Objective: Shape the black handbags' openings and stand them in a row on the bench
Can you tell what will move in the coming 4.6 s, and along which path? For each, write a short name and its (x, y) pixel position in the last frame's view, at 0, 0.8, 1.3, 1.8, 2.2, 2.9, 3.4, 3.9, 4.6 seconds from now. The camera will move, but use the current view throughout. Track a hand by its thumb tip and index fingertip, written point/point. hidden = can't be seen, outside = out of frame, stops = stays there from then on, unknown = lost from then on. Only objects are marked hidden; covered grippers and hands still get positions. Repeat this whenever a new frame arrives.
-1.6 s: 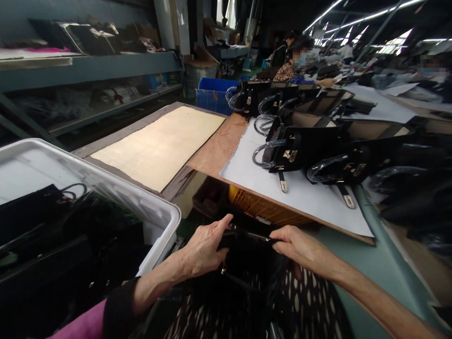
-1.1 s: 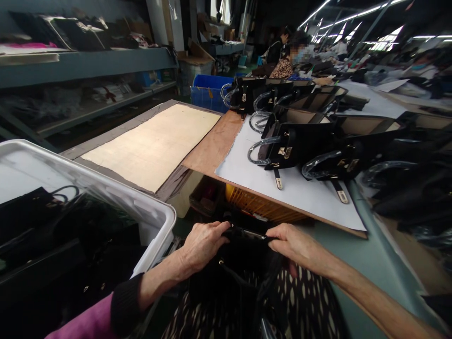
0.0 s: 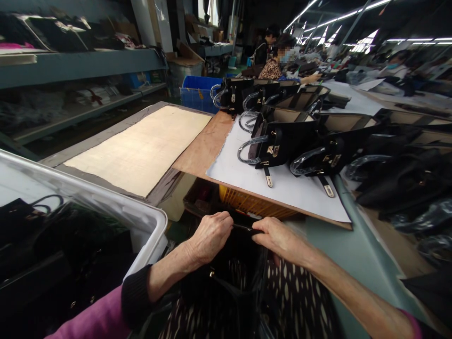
black handbag with plastic-wrapped handles: (237, 269) (233, 265) (234, 266) (234, 267) (234, 269) (233, 266) (222, 258) (219, 262) (218, 260)
left hand: (231, 225)/(229, 233) (233, 232)/(238, 230) (237, 231)/(239, 232) (236, 229)/(240, 233) (236, 227)/(236, 233) (236, 226)/(241, 222) (227, 234)/(227, 219) (222, 227)/(224, 229) (203, 238)/(201, 244)
right hand: (256, 239)/(262, 248) (246, 228)/(245, 230) (247, 229)/(247, 231) (247, 236)/(246, 237) (246, 230)/(245, 236) (246, 236)/(245, 233) (239, 230)/(242, 232) (233, 224)/(232, 226) (229, 222)/(234, 229)

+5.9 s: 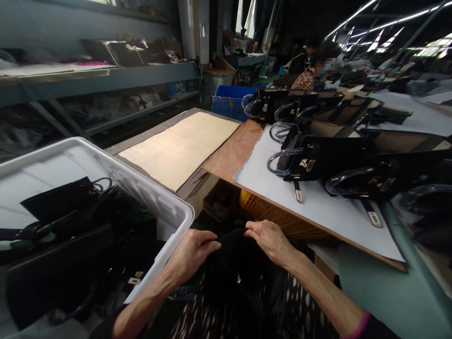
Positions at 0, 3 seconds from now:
left hand: (218, 245)/(211, 256) (318, 206)/(322, 199)
right hand: (246, 232)/(252, 241) (329, 168)/(328, 179)

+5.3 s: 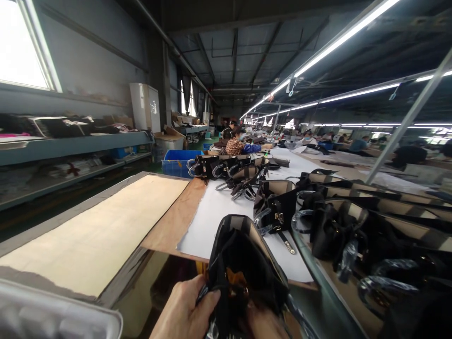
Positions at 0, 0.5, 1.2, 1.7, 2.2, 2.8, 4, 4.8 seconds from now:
black handbag with plastic-wrapped handles: (244, 273) (257, 288) outside outside outside outside outside outside
left hand: (220, 285)/(215, 309) (238, 318)/outside outside/(167, 321) outside outside outside outside (163, 338)/outside
right hand: (251, 308)/(235, 282) (288, 296)/(287, 272) (235, 330)/outside outside outside/(208, 334) outside (211, 331)/(210, 335) (212, 333)/(208, 330)

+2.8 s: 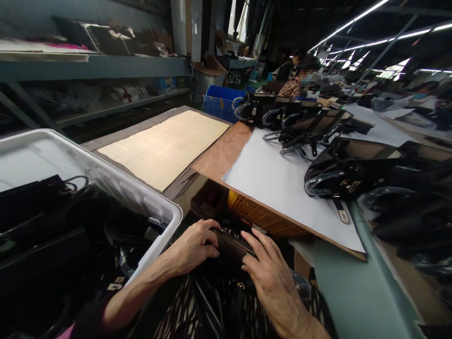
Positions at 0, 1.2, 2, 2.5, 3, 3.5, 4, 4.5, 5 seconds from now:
left hand: (217, 251)/(218, 256) (215, 237)/(216, 242) (218, 236)/(219, 243) (218, 234)/(218, 240) (216, 234)/(217, 238) (217, 234)/(217, 239) (214, 233)/(217, 236) (212, 233)/(216, 236) (217, 235)/(221, 239)
right hand: (253, 260)/(241, 261) (259, 247)/(257, 249) (256, 248)/(254, 245) (254, 240)/(253, 246) (251, 239)/(252, 248) (251, 238)/(254, 249) (249, 239)/(255, 252) (248, 240)/(253, 253) (239, 238)/(245, 245)

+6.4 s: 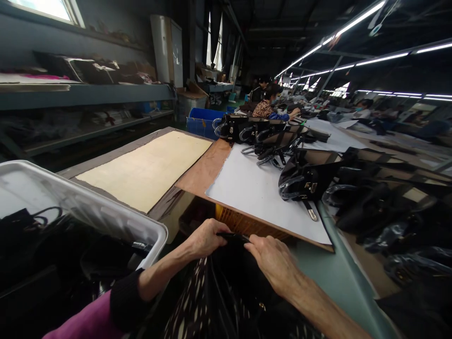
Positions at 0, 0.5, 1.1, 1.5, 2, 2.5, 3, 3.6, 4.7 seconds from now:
black handbag with plastic-wrapped handles: (239, 282) (242, 296) (252, 280) (231, 264) (221, 279) (221, 282) (228, 281) (229, 282) (225, 285)
left hand: (225, 245)/(233, 244) (227, 252)/(231, 243) (235, 280)/(218, 238) (202, 259)/(211, 251) (198, 270)/(205, 260) (202, 252)/(200, 263) (203, 253)/(220, 245) (223, 248)/(226, 247) (231, 249)/(229, 255)
right hand: (249, 243)/(253, 252) (235, 248)/(234, 250) (255, 232)/(259, 241) (258, 234)/(263, 244) (252, 250)/(259, 259) (253, 252)/(262, 258) (250, 254)/(261, 260) (251, 255)/(262, 264) (236, 249)/(239, 258)

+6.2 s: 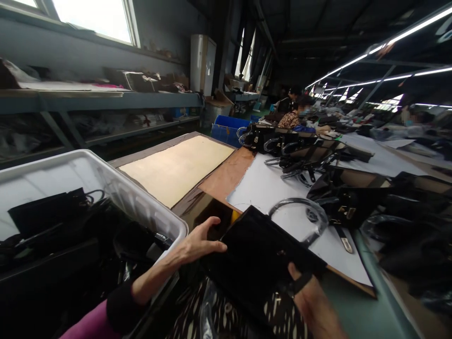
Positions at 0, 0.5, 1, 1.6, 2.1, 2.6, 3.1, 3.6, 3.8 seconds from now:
black handbag with plastic-wrapped handles: (265, 262) (237, 289) (241, 287) (240, 282) (242, 286) (241, 291) (243, 294) (238, 296) (238, 295)
left hand: (224, 243)/(221, 220) (203, 266)/(214, 250) (208, 268)/(215, 270) (213, 280)/(218, 265) (229, 275)/(223, 240) (217, 271)/(232, 266) (224, 267)/(231, 270) stops

